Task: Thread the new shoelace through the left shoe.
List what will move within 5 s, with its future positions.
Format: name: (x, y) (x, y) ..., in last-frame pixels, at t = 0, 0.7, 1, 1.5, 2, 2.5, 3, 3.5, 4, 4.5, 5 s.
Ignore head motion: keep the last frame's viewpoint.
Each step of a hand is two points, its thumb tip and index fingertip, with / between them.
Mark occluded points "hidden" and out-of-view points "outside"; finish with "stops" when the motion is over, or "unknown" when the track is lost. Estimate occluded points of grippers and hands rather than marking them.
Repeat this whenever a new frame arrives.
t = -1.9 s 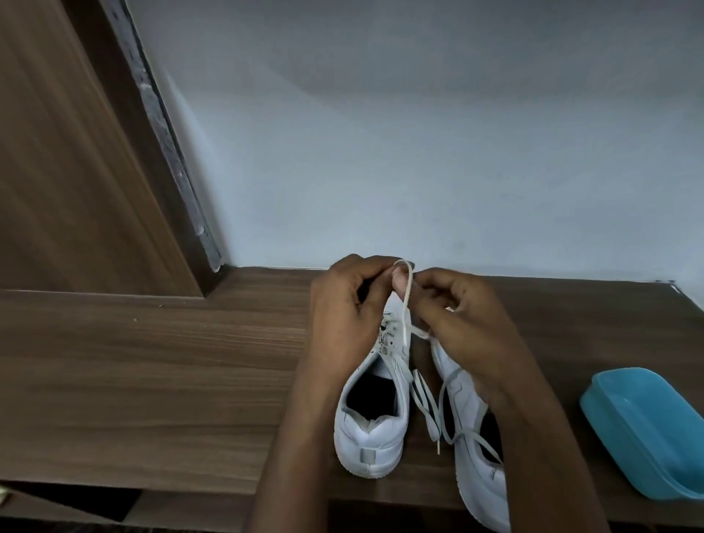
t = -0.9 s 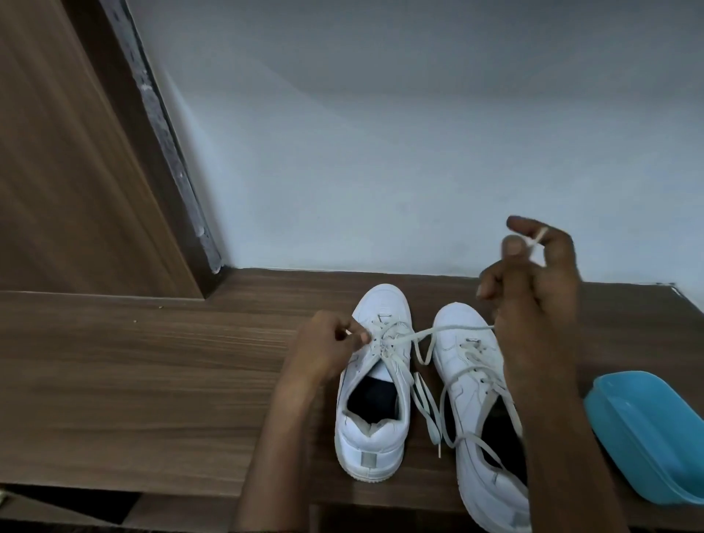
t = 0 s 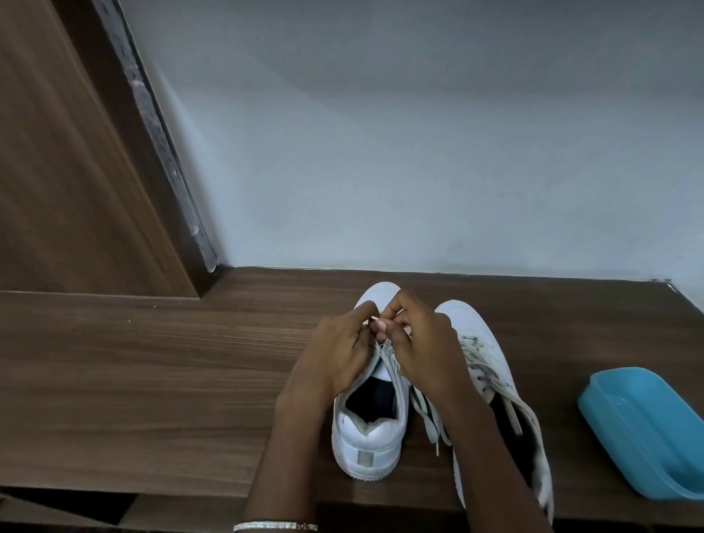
white sneaker: (372, 385) (373, 382) (371, 381) (369, 381) (369, 382) (368, 381) (368, 381) (364, 382) (353, 385) stops
off-white shoelace: (382, 325) (371, 335) (372, 338) (370, 337) (366, 338) (362, 338) (358, 335) (315, 295) (325, 332) (310, 321) (357, 329)
left hand: (366, 324)/(373, 329) (366, 337)/(359, 332) (354, 340)/(347, 329) (352, 340)/(344, 325) (353, 339)/(342, 324) (353, 340)/(355, 339) (347, 324)/(354, 333) (232, 244)/(247, 254) (331, 331)/(342, 329) (231, 251)/(258, 256) (346, 334)/(354, 319)
right hand: (382, 318)/(388, 324) (374, 323)/(374, 327) (380, 328)/(381, 334) (374, 326)/(375, 331) (381, 335)/(375, 334) (366, 331)/(365, 331) (361, 333)/(368, 327) (367, 313)/(376, 298) (330, 301)/(307, 294) (410, 335)/(394, 316) (382, 323)/(378, 318)

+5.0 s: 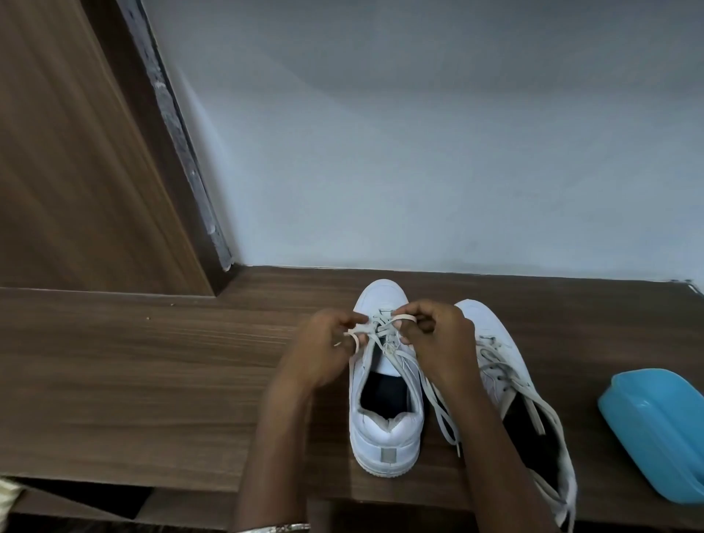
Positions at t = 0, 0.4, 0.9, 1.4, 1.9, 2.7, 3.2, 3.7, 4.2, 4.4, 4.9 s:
off-white shoelace: (374, 327) (377, 329) (352, 310) (349, 299) (347, 292) (327, 293) (351, 327) (368, 326) (369, 328) (267, 386) (378, 341)
left hand: (363, 332)/(370, 318) (357, 324)/(364, 331) (342, 282)/(348, 286) (340, 264)/(351, 272) (342, 267)/(354, 255) (281, 280)/(303, 265) (314, 335)/(297, 295) (366, 310)/(370, 312) (368, 325)/(371, 325) (365, 325)/(370, 329) (378, 330)/(374, 335)
right hand: (398, 322)/(395, 317) (394, 331)/(400, 307) (396, 326)/(400, 315) (386, 316)/(383, 306) (393, 315)/(379, 300) (407, 292)/(384, 299) (428, 279)/(413, 284) (386, 297)/(374, 306) (364, 339)/(388, 345) (369, 329)/(393, 345) (391, 334)/(398, 352)

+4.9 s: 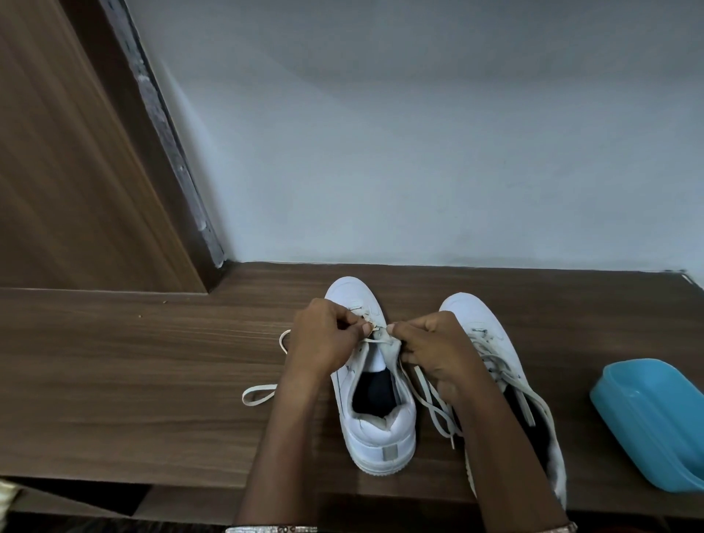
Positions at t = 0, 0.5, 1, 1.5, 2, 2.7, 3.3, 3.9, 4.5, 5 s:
off-white shoelace: (370, 335) (290, 378) (372, 333) (386, 291) (337, 265) (320, 286) (390, 313) (377, 318) (394, 281) (382, 341)
left hand: (370, 324)/(366, 330) (372, 324)/(366, 323) (374, 322)/(364, 323) (391, 276)/(395, 275) (263, 222)/(273, 210) (139, 268)/(136, 257) (366, 325)/(364, 323) (365, 269)/(378, 272) (383, 284)/(379, 280) (384, 360)/(359, 352)
right hand: (382, 328)/(390, 346) (383, 321)/(389, 344) (386, 327)/(381, 330) (428, 266)/(416, 266) (384, 305)/(380, 314) (432, 294)/(416, 311) (434, 264)/(411, 271) (385, 354)/(371, 288) (417, 260)/(405, 265) (380, 328)/(384, 332)

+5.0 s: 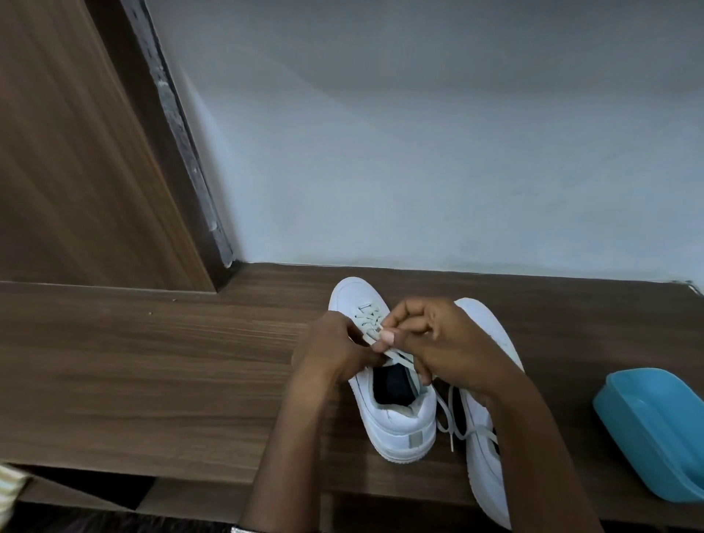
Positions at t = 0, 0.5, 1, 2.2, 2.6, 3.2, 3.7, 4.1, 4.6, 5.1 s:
white sneaker: (386, 373) (383, 371) (375, 372) (370, 368) stops
off-white shoelace: (387, 343) (370, 347) (363, 339) (345, 328) (340, 336) (345, 329) (354, 340) (360, 335) (360, 332) (367, 332)
left hand: (388, 362)/(364, 353) (362, 360)/(357, 349) (354, 348)/(358, 348) (299, 258)/(302, 269) (294, 255)/(309, 273) (288, 261)/(297, 282) (324, 321)/(302, 308) (300, 288)/(305, 316) (339, 295)/(314, 304) (338, 328)/(335, 342)
right hand: (386, 330)/(389, 334) (374, 349)/(377, 355) (367, 333)/(372, 334) (395, 317)/(396, 314) (388, 325)/(395, 326) (405, 313)/(404, 345) (396, 323)/(397, 324) (389, 331)/(392, 336) (391, 331)/(393, 337) (408, 330)/(403, 339)

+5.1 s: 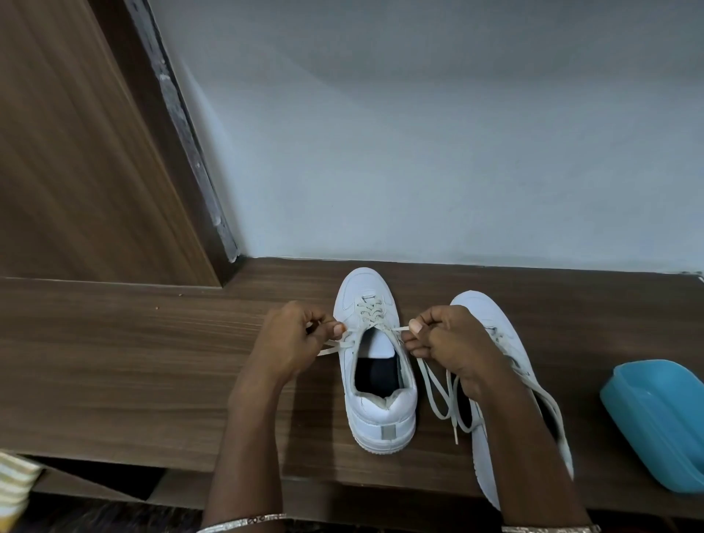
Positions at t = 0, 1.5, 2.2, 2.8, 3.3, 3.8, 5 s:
off-white shoelace: (372, 325) (376, 317) (374, 321) (372, 319) (374, 320) (382, 312) (359, 321)
left hand: (343, 322)/(341, 335) (343, 263)/(344, 304) (354, 324)/(348, 345) (353, 280)/(355, 312) (352, 282)/(365, 297) (370, 292)/(378, 306) (369, 304)/(371, 290)
right hand: (413, 323)/(408, 332) (448, 254)/(423, 282) (394, 330)/(406, 347) (400, 280)/(393, 310) (406, 279)/(389, 294) (387, 273)/(370, 295) (368, 314)/(358, 328)

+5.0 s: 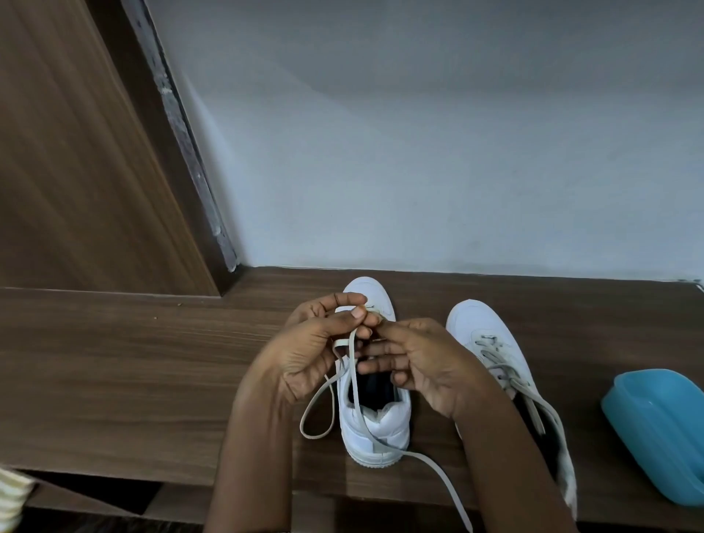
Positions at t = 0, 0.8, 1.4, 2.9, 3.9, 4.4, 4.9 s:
off-white shoelace: (359, 331) (364, 333) (369, 325) (385, 319) (366, 324) (426, 308) (368, 322)
left hand: (368, 314)/(370, 300) (356, 320)/(367, 314) (368, 324)/(367, 314) (357, 326)/(358, 335) (349, 308)/(355, 322) (347, 308)/(355, 326) (361, 307)/(368, 323)
right hand: (368, 324)/(357, 338) (390, 321)/(371, 325) (379, 307)/(370, 313) (452, 287)/(458, 290) (377, 308)/(389, 329) (562, 259)/(563, 280) (357, 335)/(367, 311)

